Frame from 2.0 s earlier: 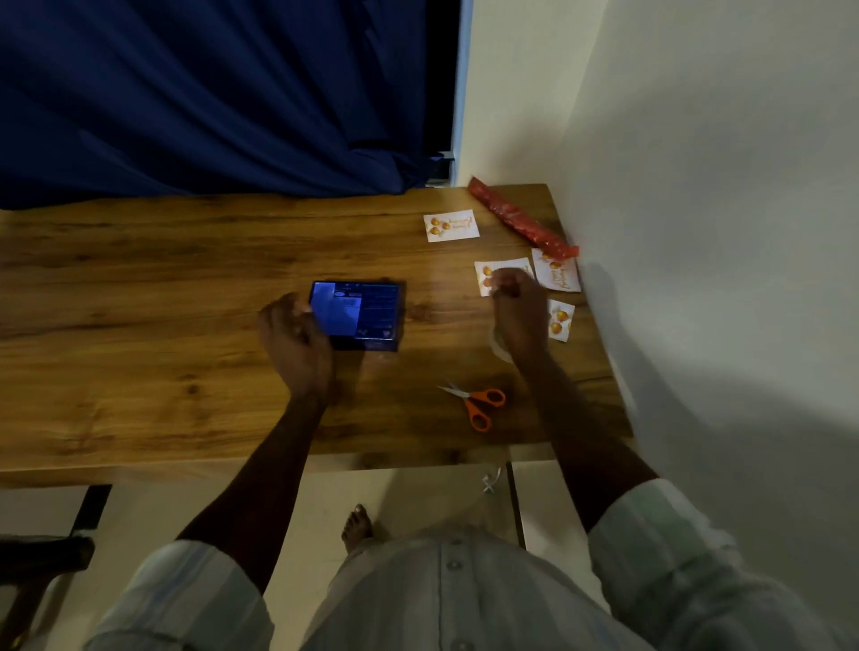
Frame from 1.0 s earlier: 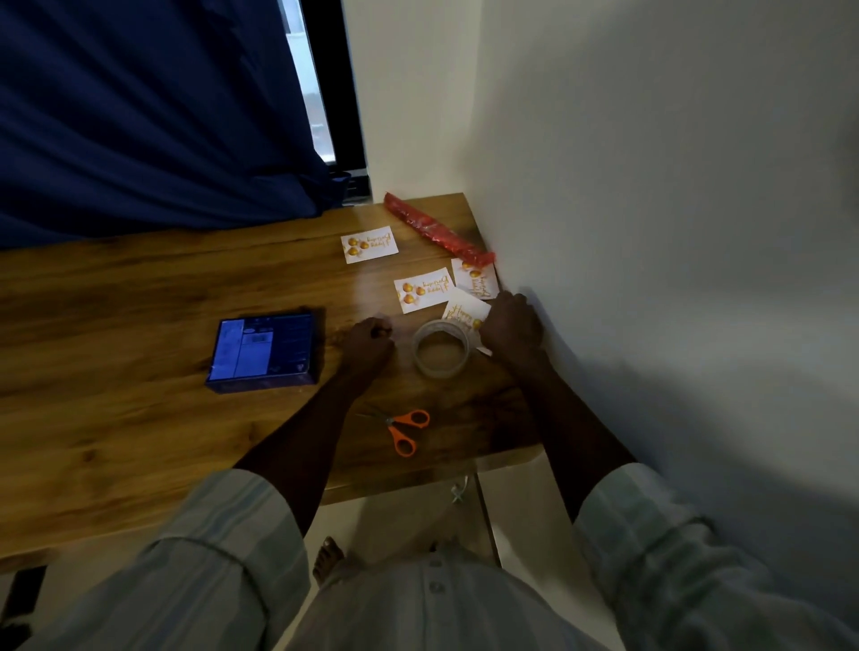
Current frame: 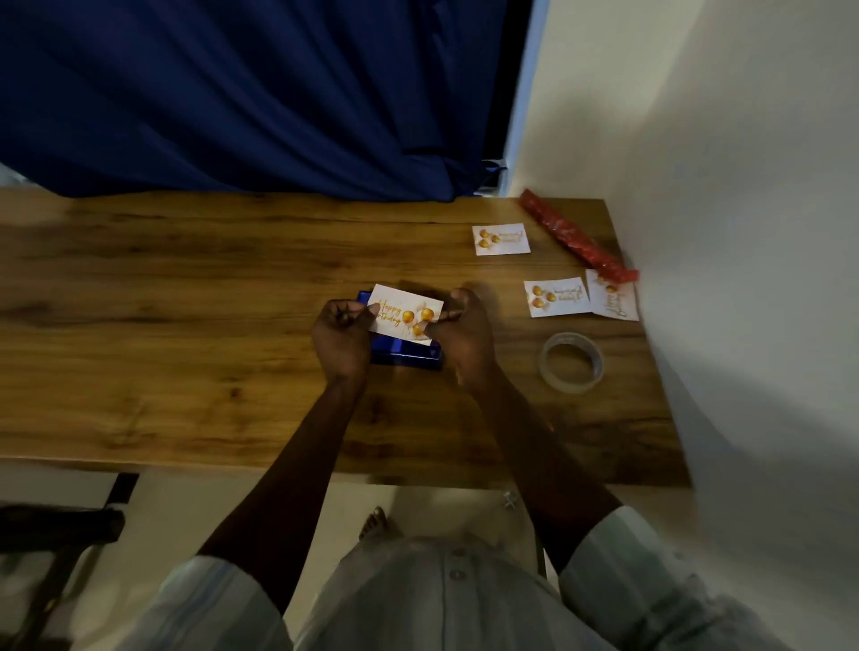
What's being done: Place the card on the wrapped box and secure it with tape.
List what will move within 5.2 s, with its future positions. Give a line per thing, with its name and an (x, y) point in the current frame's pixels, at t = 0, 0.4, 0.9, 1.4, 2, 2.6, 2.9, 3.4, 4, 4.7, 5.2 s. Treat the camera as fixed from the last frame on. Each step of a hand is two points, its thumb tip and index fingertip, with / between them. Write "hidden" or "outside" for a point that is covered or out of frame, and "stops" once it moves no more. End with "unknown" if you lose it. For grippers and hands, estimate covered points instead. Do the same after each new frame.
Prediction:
white birthday card with gold balloons: (404, 314) (389, 315) (390, 320) (385, 317) (385, 317) (378, 314) stops
roll of clear tape: (572, 362) (572, 362) (572, 362) (572, 362) (572, 362) (572, 362) (567, 362) (561, 275) (551, 275) (551, 296) (544, 301)
left hand: (369, 308)/(360, 307) (351, 324)/(351, 310) (346, 339)/(342, 309) (347, 337)/(341, 308) (346, 335)/(341, 310) (422, 326)/(415, 320) (503, 338)/(500, 342) (469, 278)/(493, 299) (508, 272)/(512, 286) (515, 298)/(509, 299) (504, 315)/(505, 315)
right hand: (416, 330)/(446, 294) (404, 329)/(420, 298) (403, 351)/(407, 332) (399, 348)/(406, 333) (398, 351)/(409, 326) (538, 331)/(569, 317) (573, 368)/(598, 383) (583, 277)/(585, 269) (577, 275)/(585, 259) (576, 298)/(588, 274) (568, 305)/(583, 284)

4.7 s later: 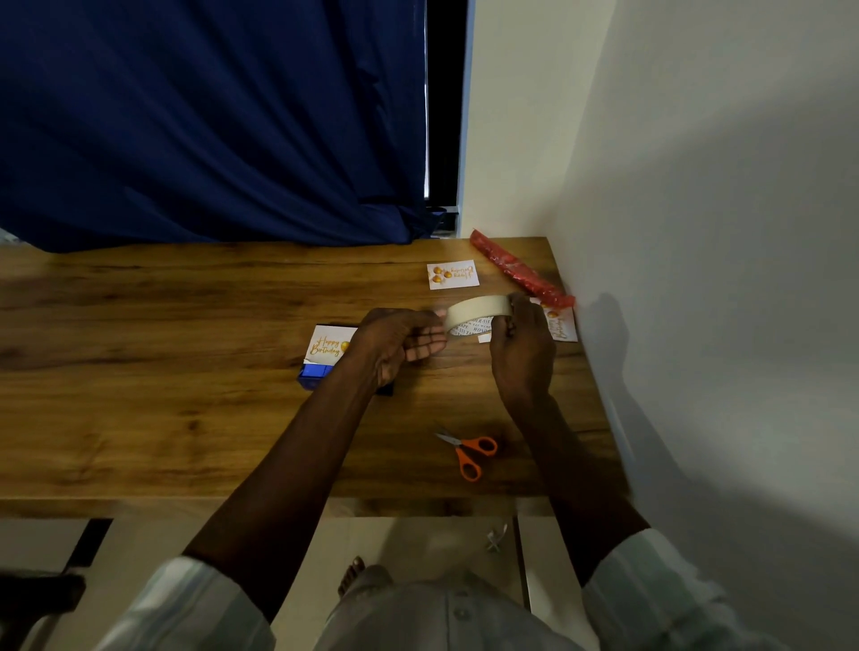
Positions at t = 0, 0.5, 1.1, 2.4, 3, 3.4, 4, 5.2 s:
roll of clear tape: (479, 315) (477, 322) (489, 344) (510, 368) stops
orange-handled scissors: (466, 448) (466, 448) (466, 448) (466, 448) (506, 434) (496, 414) (488, 409) (483, 386)
left hand: (445, 318)/(442, 321) (439, 335)/(440, 335) (437, 352)/(444, 349) (462, 375)/(468, 374) (459, 373)/(469, 372) (461, 370)/(470, 370) stops
right hand: (503, 317)/(514, 296) (498, 324)/(511, 305) (508, 348)/(519, 328) (510, 403)/(530, 399) (501, 451)/(501, 447) (510, 432)/(484, 425) (481, 416)/(476, 424) (476, 394)/(473, 402)

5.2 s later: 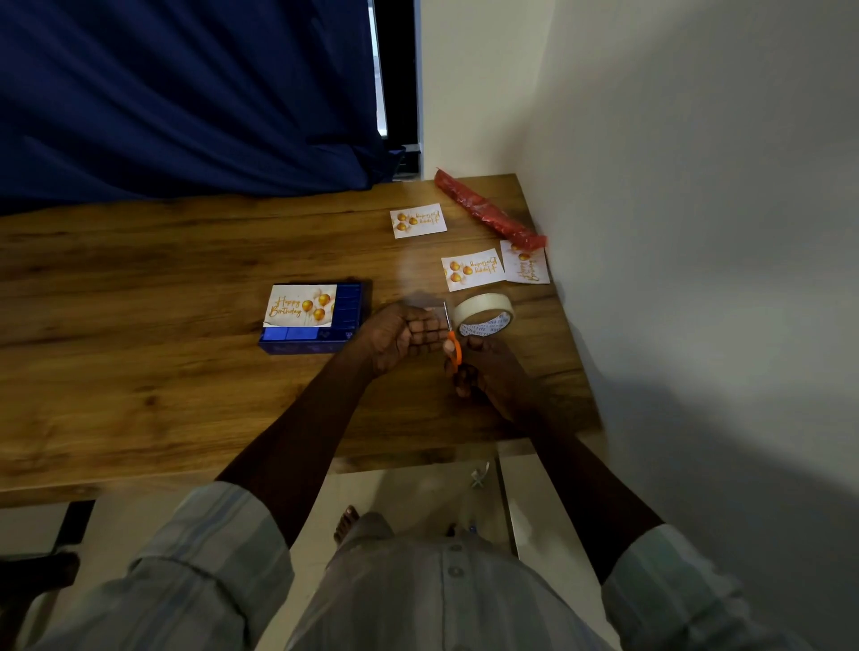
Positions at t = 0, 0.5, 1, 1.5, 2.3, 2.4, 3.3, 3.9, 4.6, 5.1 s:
roll of clear tape: (483, 315) (482, 318) (485, 313) (487, 314) (490, 311) (490, 310) (492, 333) stops
orange-handled scissors: (452, 337) (450, 336) (436, 337) (459, 398) (454, 390) stops
piece of clear tape: hidden hidden (421, 306) (431, 306) (434, 308) (424, 306) (323, 289) (308, 292) (322, 309) (324, 314)
left hand: (430, 315)/(442, 317) (428, 314)/(442, 317) (427, 317)/(441, 319) (430, 312)/(443, 311) (434, 315)/(445, 312) (428, 311)/(436, 309) (324, 300)/(332, 295) (297, 296)/(306, 296) (319, 318)/(306, 314) (314, 324)/(311, 318)
right hand: (446, 345)/(445, 354) (446, 345)/(441, 350) (436, 346)/(426, 353) (467, 420)/(471, 387) (513, 307)/(519, 302) (512, 305)/(516, 307) (346, 281)/(356, 290) (310, 291)/(311, 290) (329, 310)/(339, 310) (321, 321)/(339, 319)

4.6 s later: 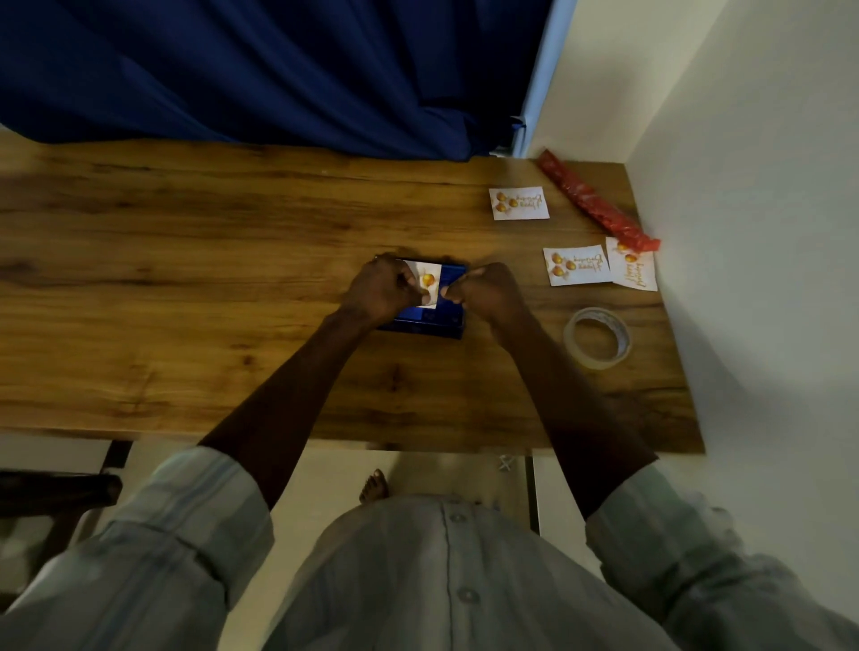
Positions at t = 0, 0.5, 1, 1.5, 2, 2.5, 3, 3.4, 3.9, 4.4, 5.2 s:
roll of clear tape: (597, 337) (597, 337) (597, 337) (597, 337) (597, 337) (597, 337) (597, 337) (597, 337) (597, 337) (597, 337) (588, 279)
left hand: (429, 299)/(416, 293) (418, 304)/(416, 297) (416, 290)/(415, 295) (427, 296)/(423, 297) (426, 314)/(419, 301) (416, 299)/(417, 294) (411, 303)/(419, 291) (400, 293)/(414, 287) (399, 298)/(414, 292) (489, 322)/(499, 310) (526, 273)/(549, 306)
right hand: (445, 294)/(452, 295) (432, 303)/(445, 302) (428, 305)/(442, 302) (431, 299)/(446, 299) (431, 303)/(447, 298) (438, 303)/(455, 290) (442, 307)/(453, 297) (445, 291)/(457, 291) (443, 291)/(461, 286) (637, 309)/(680, 324) (621, 284)/(623, 283)

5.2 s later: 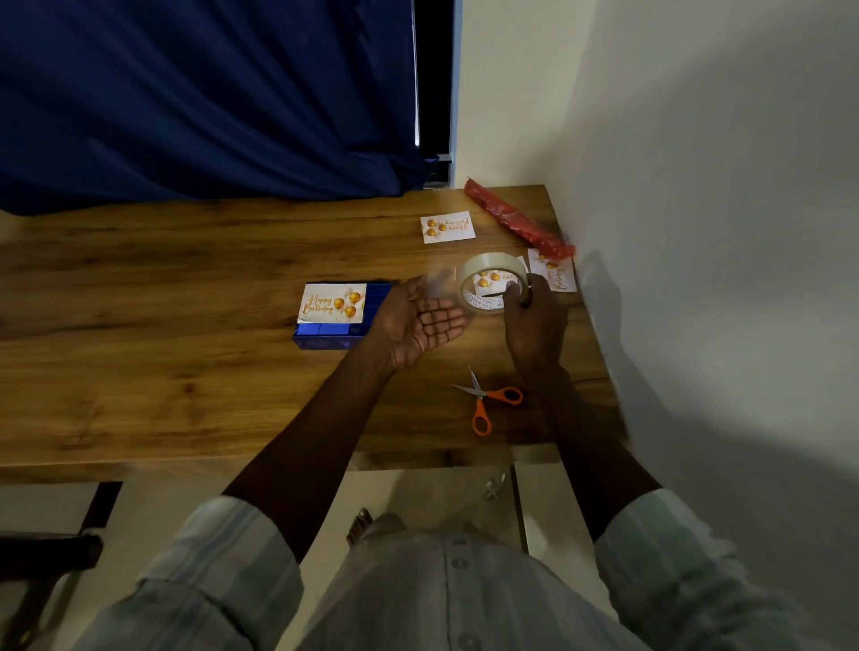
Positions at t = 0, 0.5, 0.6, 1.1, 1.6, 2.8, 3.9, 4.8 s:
roll of clear tape: (493, 282) (484, 288) (482, 290) (478, 297) (479, 302) (496, 304) (490, 312) (490, 312)
orange-handled scissors: (485, 400) (485, 400) (485, 400) (485, 400) (485, 400) (485, 400) (483, 403) (473, 358)
left hand: (428, 280)/(457, 309) (437, 279)/(450, 302) (438, 281)/(448, 301) (441, 306)/(443, 304) (436, 312)/(441, 308) (448, 313)/(455, 313) stops
right hand: (516, 281)/(522, 282) (508, 287)/(515, 279) (506, 288)/(514, 281) (501, 295)/(507, 285) (502, 301)/(509, 286) (521, 304)/(525, 295) (478, 418)/(498, 388) (476, 377)/(464, 365)

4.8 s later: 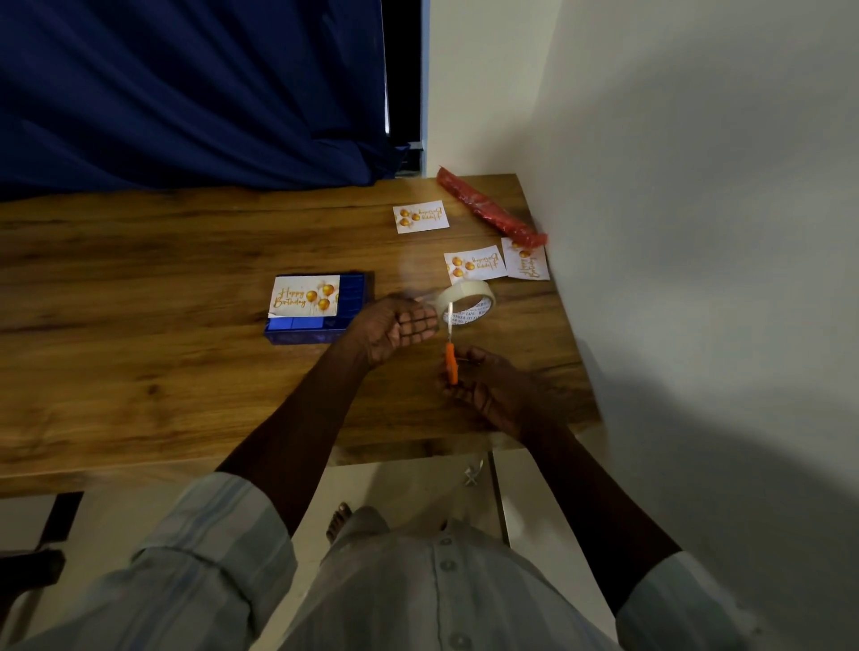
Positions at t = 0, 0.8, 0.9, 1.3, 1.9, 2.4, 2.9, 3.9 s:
orange-handled scissors: (451, 348) (442, 336) (441, 334) (440, 327) (438, 323) (446, 322) (411, 337) (466, 362)
right hand: (454, 367)/(442, 355) (436, 346)/(438, 355) (436, 342)/(436, 351) (433, 337)/(436, 343) (430, 336)/(429, 337) (445, 333)/(441, 339) (414, 358)/(411, 354) (494, 299)/(497, 290)

